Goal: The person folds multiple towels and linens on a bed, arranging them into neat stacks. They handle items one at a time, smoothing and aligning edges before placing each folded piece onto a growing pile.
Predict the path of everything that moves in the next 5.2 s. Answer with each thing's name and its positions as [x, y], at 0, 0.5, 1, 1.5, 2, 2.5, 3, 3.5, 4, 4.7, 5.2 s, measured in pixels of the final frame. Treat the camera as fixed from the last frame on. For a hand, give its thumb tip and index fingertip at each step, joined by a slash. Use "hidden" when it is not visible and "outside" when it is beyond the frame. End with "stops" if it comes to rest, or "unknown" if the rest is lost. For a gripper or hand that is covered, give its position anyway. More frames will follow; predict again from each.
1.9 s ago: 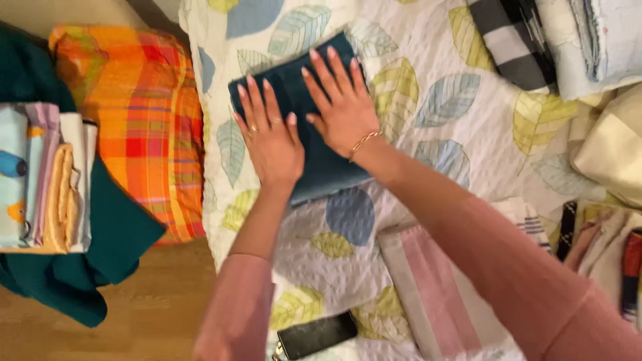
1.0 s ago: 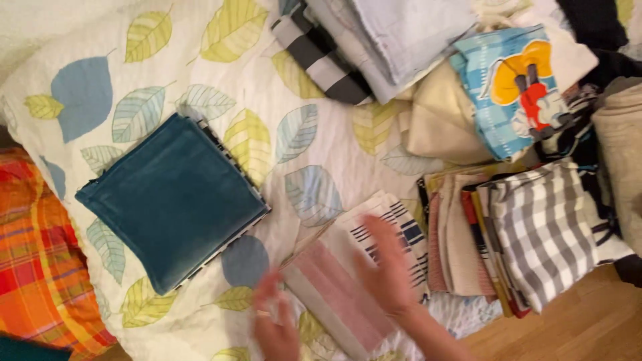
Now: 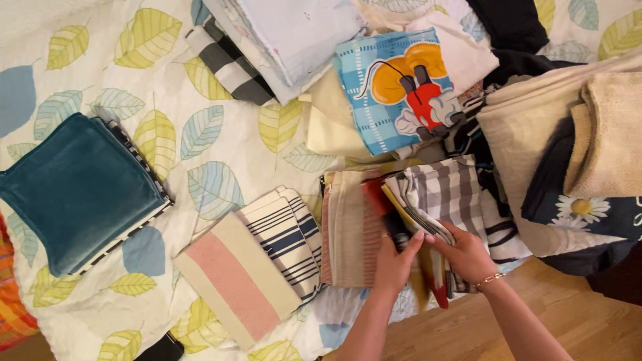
navy, red and mustard patterned cushion cover: [395, 227] [400, 232] [393, 220] [410, 234] [233, 290] [196, 312] [198, 309] [201, 303] [220, 309] [133, 336] outside
gray and white checked cloth: [443, 211] [444, 211] [443, 208] [450, 202] [432, 220] [404, 231] stops
left hand: [428, 231]/[402, 229] [442, 219]/[393, 224] [412, 210]/[397, 221] [405, 231]/[407, 222] [250, 330]/[244, 319] outside [183, 275]/[165, 266] [181, 322]/[174, 332] [201, 348]/[192, 351] [147, 334]/[163, 324] outside
right hand: [430, 241]/[433, 226] [428, 231]/[427, 224] [413, 257]/[421, 219] [476, 229]/[477, 200] [380, 276]/[372, 255] [264, 240]/[278, 221] [279, 261]/[279, 247] [287, 309]/[302, 294] [315, 323]/[320, 333] [279, 298]/[279, 266] [82, 161]/[78, 129]

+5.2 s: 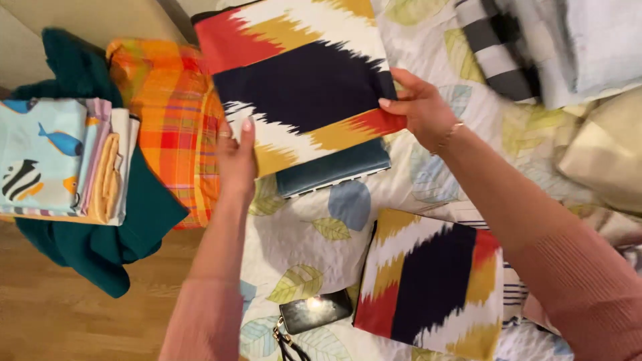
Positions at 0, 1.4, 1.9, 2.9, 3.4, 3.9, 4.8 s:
navy, red and mustard patterned cushion cover: [299, 85] [318, 115] [330, 149] [330, 149] [330, 149] [330, 149] hidden
navy, red and mustard patterned cushion cover: [429, 285] [429, 285] [429, 285] [438, 288] [316, 87] [318, 95] [321, 110]
left hand: [244, 119]/[237, 108] [271, 164]/[257, 174] [342, 238]/[338, 233] [399, 290]/[388, 266] [266, 104]/[254, 93] [267, 126]/[266, 141] [278, 109]/[278, 92]
right hand: [377, 103]/[383, 71] [378, 138]/[386, 131] [488, 223]/[498, 206] [499, 286]/[503, 286] [384, 72]/[392, 63] [381, 90]/[395, 98] [344, 88]/[341, 66]

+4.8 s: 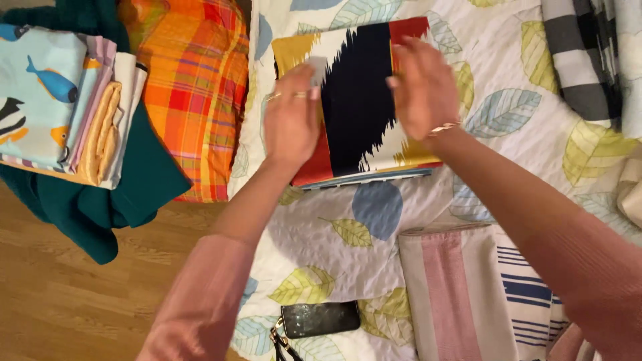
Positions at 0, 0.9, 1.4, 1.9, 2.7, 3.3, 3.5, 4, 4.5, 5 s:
yellow chevron cushion cover: hidden hidden hidden hidden outside [421, 289] [414, 281] [456, 315] [451, 308] [457, 310]
pink and beige striped cloths: [617, 318] [617, 318] [617, 318] [617, 318] outside outside outside outside stops
left hand: [309, 89]/[313, 67] [336, 88]/[318, 54] [330, 169]/[304, 137] outside/[521, 333] outside [417, 352]/[390, 339] [421, 353]/[382, 348] [398, 318]/[380, 298] [384, 261]/[381, 259] [423, 265]/[414, 268]
right hand: [393, 75]/[395, 46] [368, 81]/[384, 39] [421, 147]/[450, 112] outside/[598, 329] outside outside [549, 359]/[565, 319] [523, 294]/[524, 287] [522, 282]/[533, 276] [536, 282]/[544, 276]

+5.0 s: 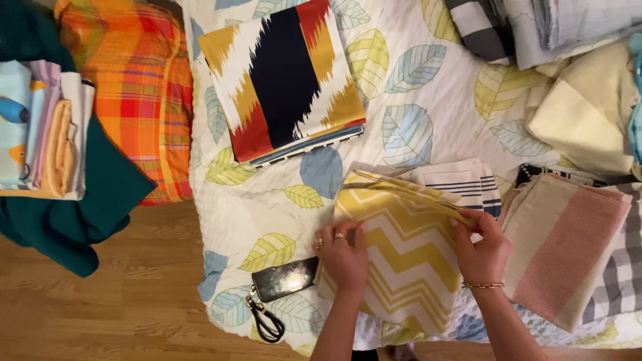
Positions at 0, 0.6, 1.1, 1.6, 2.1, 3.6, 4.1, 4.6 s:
yellow chevron cushion cover: [396, 256] [394, 245] [397, 255] [408, 296] [414, 297] [402, 267] [400, 246] [397, 240]
left hand: [362, 223]/[356, 227] [245, 303]/[244, 311] [208, 354]/[146, 357] [356, 246]/[339, 236] [357, 250]/[354, 245] unknown
right hand: [457, 220]/[462, 213] [459, 214]/[463, 207] [454, 229]/[463, 226] [494, 316]/[492, 320] [507, 299]/[498, 294] [492, 358]/[489, 352] [338, 244]/[340, 213] [332, 243]/[329, 231]

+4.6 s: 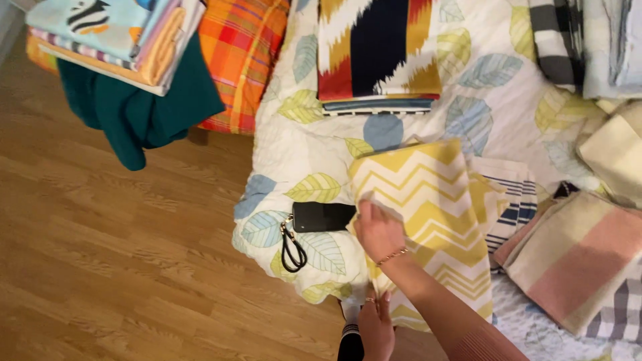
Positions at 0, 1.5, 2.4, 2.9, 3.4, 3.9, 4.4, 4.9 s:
yellow chevron cushion cover: [426, 231] [414, 200] [415, 195] [377, 22] [378, 33] stops
yellow chevron cushion cover: [487, 206] [487, 206] [487, 206] [487, 206] [487, 206] [487, 206] [487, 206] [436, 216]
left hand: [386, 293]/[384, 300] [375, 231]/[377, 237] [337, 183]/[349, 192] [322, 27]/[317, 41] [328, 54]/[313, 49] [371, 28]/outside [381, 183]/[374, 169] [399, 177]/[403, 157]
right hand: [364, 217]/[366, 204] [452, 210]/[457, 223] [466, 175]/[459, 179] [429, 41]/[432, 38] [428, 60]/[441, 45] [382, 23]/outside [493, 178]/[504, 170] [473, 221]/[486, 222]

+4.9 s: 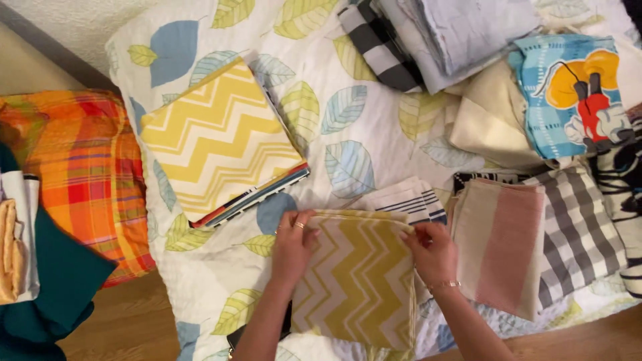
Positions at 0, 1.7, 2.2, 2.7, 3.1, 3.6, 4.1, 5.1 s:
yellow chevron cushion cover: [354, 279] [376, 267] [364, 235] [369, 228] [371, 224] [368, 221] [369, 223] [368, 226]
right hand: [403, 233]/[414, 228] outside [426, 255]/[423, 257] [424, 252]/[432, 242] [428, 263]/[436, 252] [410, 293]/[419, 286] [420, 294]/[423, 295] [427, 261]/[430, 258]

